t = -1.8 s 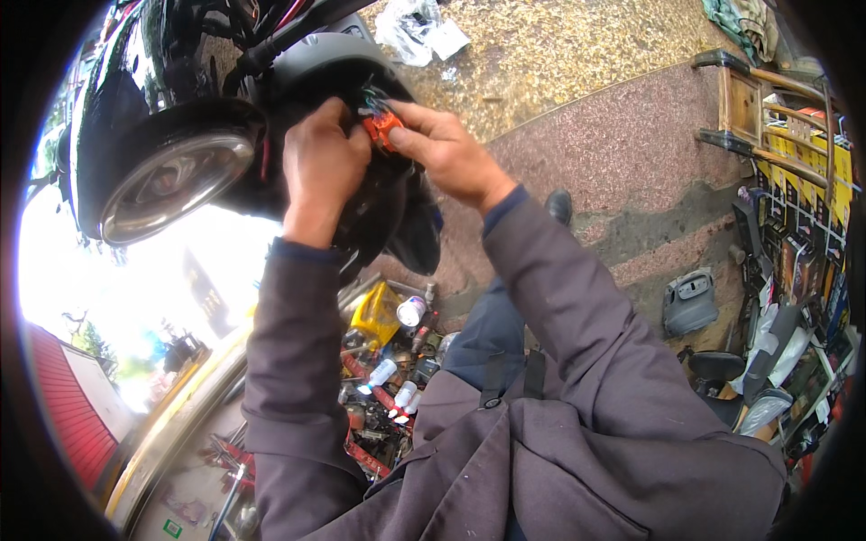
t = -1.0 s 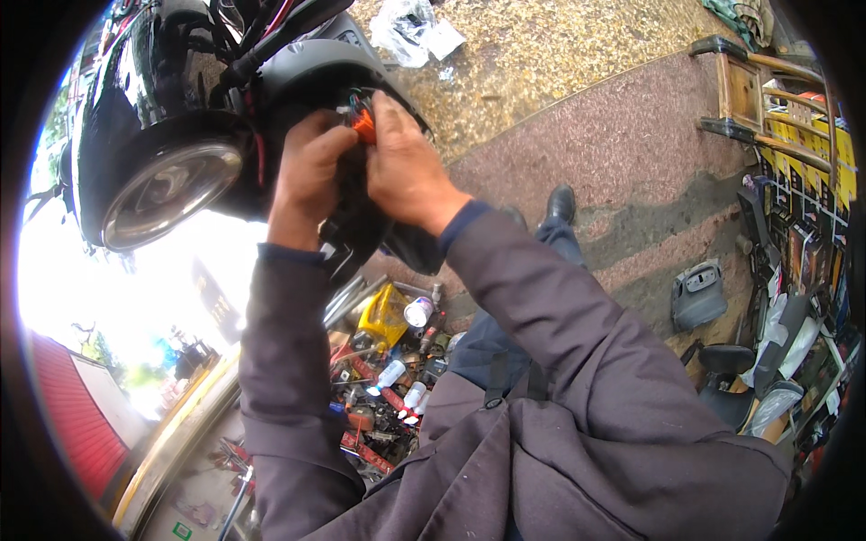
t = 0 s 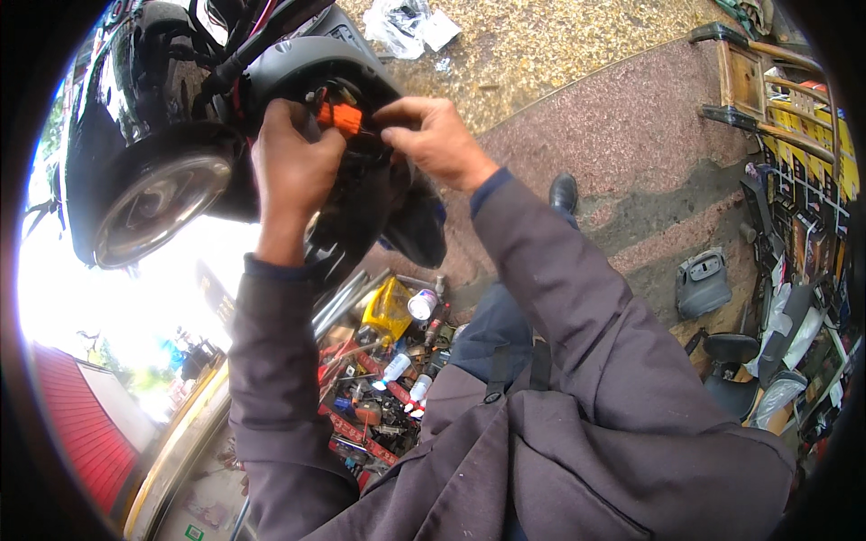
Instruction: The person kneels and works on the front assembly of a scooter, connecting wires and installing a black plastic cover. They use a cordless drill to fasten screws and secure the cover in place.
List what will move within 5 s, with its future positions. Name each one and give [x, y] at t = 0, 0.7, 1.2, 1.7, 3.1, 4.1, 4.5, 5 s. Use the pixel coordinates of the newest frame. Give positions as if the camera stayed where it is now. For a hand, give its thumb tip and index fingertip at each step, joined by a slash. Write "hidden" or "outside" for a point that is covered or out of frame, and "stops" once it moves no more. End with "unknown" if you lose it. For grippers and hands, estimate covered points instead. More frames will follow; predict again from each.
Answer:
wire bundle with orange connector: [342, 118] [341, 110] [340, 105] [348, 105] [351, 106] [351, 91] stops
left hand: [323, 129]/[304, 124] [343, 122]/[308, 102] [339, 122]/[307, 94] [337, 145]/[334, 127] [345, 126]/[335, 117] [347, 101]/[333, 109] [355, 99]/[343, 103] [345, 121]/[323, 101]
right hand: [375, 136]/[371, 122] [377, 115]/[380, 128] [370, 142]/[379, 124] [369, 135]/[385, 128] [355, 126]/[381, 120] [357, 112]/[361, 107] [364, 98]/[372, 107] [362, 93]/[369, 99]

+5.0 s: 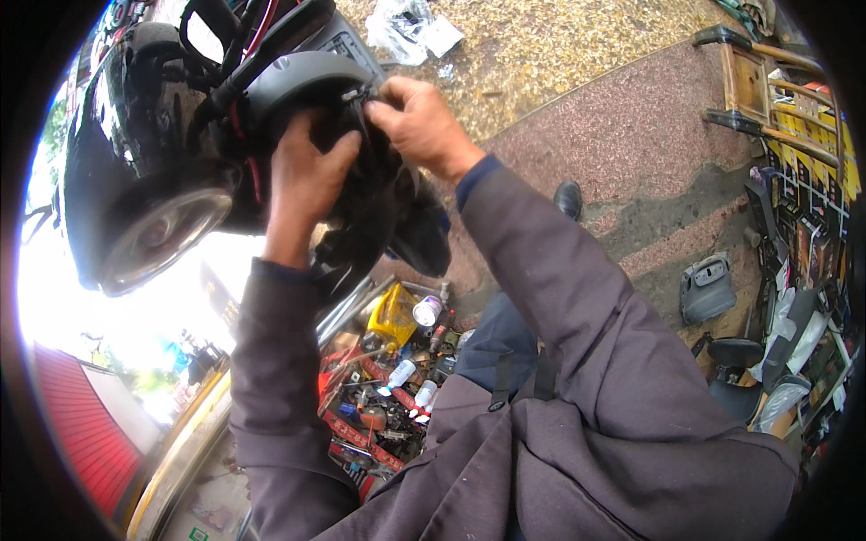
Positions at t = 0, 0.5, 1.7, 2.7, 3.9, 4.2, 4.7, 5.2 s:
wire bundle with orange connector: [356, 103] [353, 103] [360, 98] [342, 104] [335, 96] [320, 97] [325, 101] [327, 114]
left hand: [346, 136]/[323, 116] [376, 134]/[366, 114] [372, 111]/[364, 115] [353, 122]/[330, 99] [333, 114]/[313, 110] [321, 114]/[313, 118] [307, 111]/[314, 113] [313, 98]/[331, 121]
right hand: [363, 108]/[370, 114] [362, 107]/[366, 111] [383, 161]/[381, 139] [362, 157]/[360, 120] [366, 127]/[359, 93] [350, 132]/[330, 100] [342, 137]/[318, 108] [354, 136]/[335, 111]

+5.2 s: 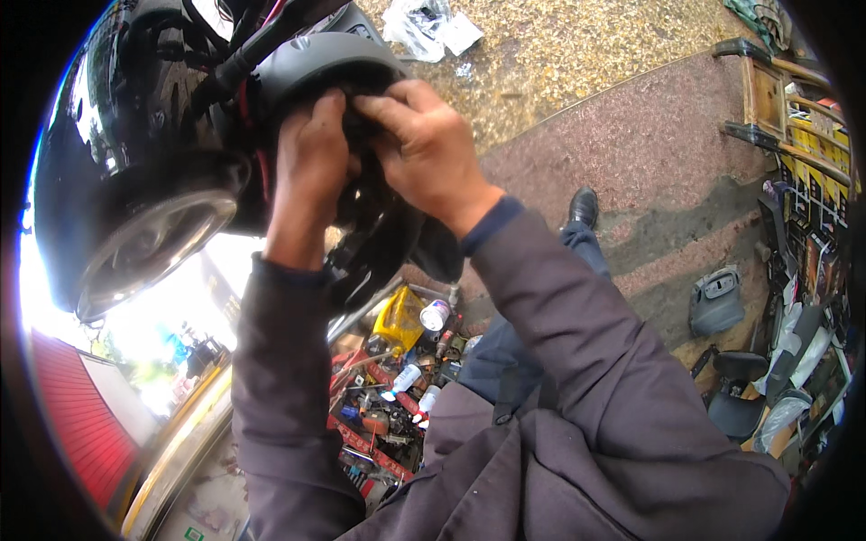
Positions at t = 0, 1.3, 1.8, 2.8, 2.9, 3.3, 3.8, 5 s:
left hand: [335, 86]/[353, 113] [365, 124]/[337, 102] [367, 81]/[348, 88] [368, 75]/[361, 88] [368, 74]/[360, 86] [359, 205]/[356, 193] [400, 318]/[395, 308] [367, 301]/[325, 287]
right hand: [379, 132]/[361, 103] [388, 99]/[403, 60] [381, 101]/[394, 60] [401, 162]/[419, 144] [397, 147]/[415, 136] [401, 134]/[415, 129] [450, 162]/[457, 161] [412, 152]/[414, 148]

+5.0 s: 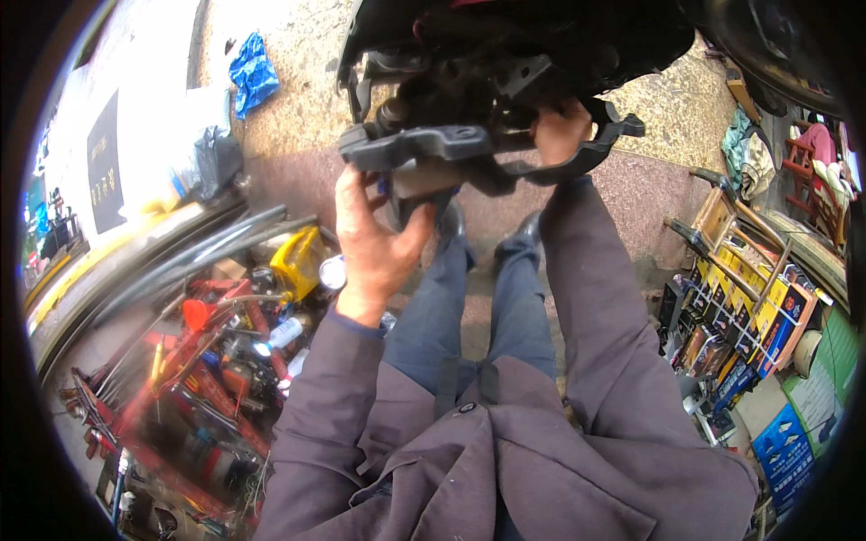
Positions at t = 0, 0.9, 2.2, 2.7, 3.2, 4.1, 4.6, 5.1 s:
black plastic scooter cover: [480, 151] [482, 179] [477, 139] [496, 124] [534, 128] [481, 66] [492, 68] [491, 63]
left hand: [420, 207]/[373, 159] [417, 213]/[374, 164] [262, 51]/[264, 23] [438, 206]/[436, 187] [481, 181]/[482, 168] [546, 147]/[527, 121] [567, 107]/[545, 84] [545, 97]/[502, 67]
right hand: [539, 94]/[536, 91] [544, 110]/[541, 115] [518, 116]/[528, 101] [578, 120]/[586, 101] [576, 141]/[580, 138] [539, 84]/[528, 73] [540, 100]/[534, 95] [531, 85]/[533, 71]

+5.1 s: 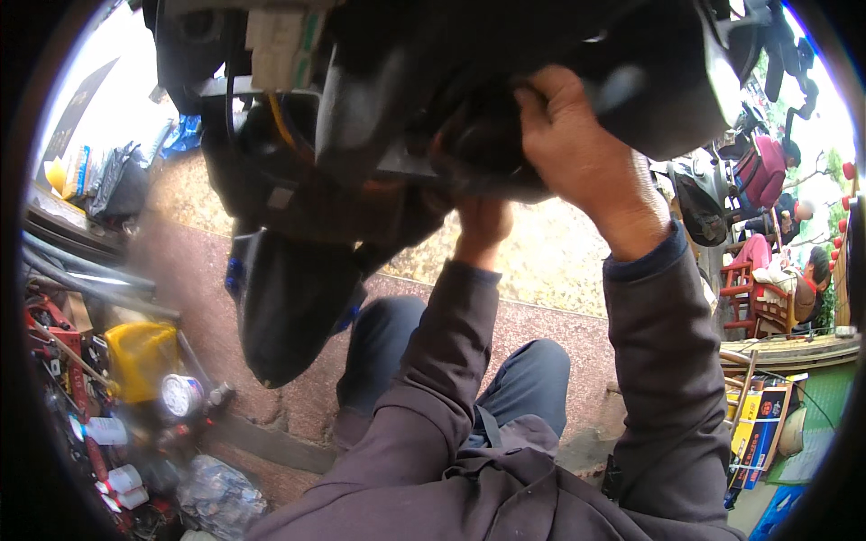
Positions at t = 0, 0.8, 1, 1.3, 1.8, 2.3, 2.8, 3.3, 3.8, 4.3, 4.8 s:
black plastic scooter cover: [453, 74] [470, 94] [471, 92] [473, 93] [467, 95] [476, 89] [476, 35] stops
thin black cable with small connector: hidden hidden hidden hidden hidden hidden [549, 245] [469, 238] [369, 254] [372, 263] [375, 262]
left hand: [515, 168]/[457, 125] [529, 157]/[462, 109] [527, 160]/[458, 117] [527, 165]/[468, 119] [532, 165]/[464, 113] [532, 156]/[510, 122] [514, 165]/[504, 137] [342, 224]/[349, 212] [294, 245]/[306, 215] [299, 243]/[304, 229] [300, 255]/[298, 231]
right hand: [513, 100]/[518, 84] [550, 95]/[539, 88] [541, 102]/[536, 99] [554, 108]/[554, 97] [521, 105]/[525, 85] [550, 163]/[531, 141] [579, 234]/[591, 229] [538, 252]/[550, 239] [420, 274]/[422, 253] [410, 279]/[402, 264] [401, 271]/[394, 247]

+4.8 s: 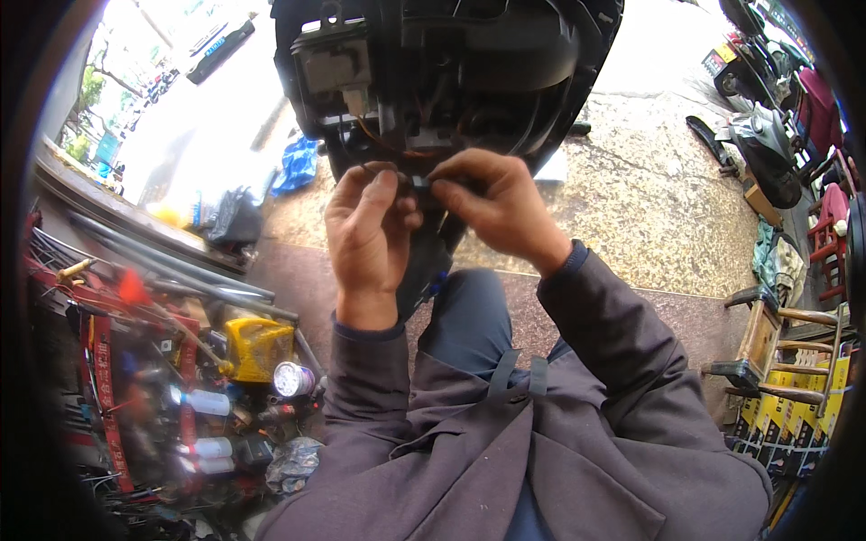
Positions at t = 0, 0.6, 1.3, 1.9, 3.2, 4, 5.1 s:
black plastic scooter cover: [433, 74] [433, 74] [433, 74] [433, 74] [433, 74] [463, 74] [497, 51]
left hand: [381, 176]/[380, 167] [398, 183]/[391, 164] [393, 178]/[388, 164] [397, 164]/[388, 161] [393, 166]/[390, 157] [281, 109]/[290, 101] [224, 58]/[219, 35]
right hand: [436, 190]/[433, 180] [444, 194]/[438, 188] [441, 195]/[437, 183] [443, 184]/[435, 185] [422, 183]/[417, 182] [596, 70]/[607, 59] [593, 34]/[600, 12]

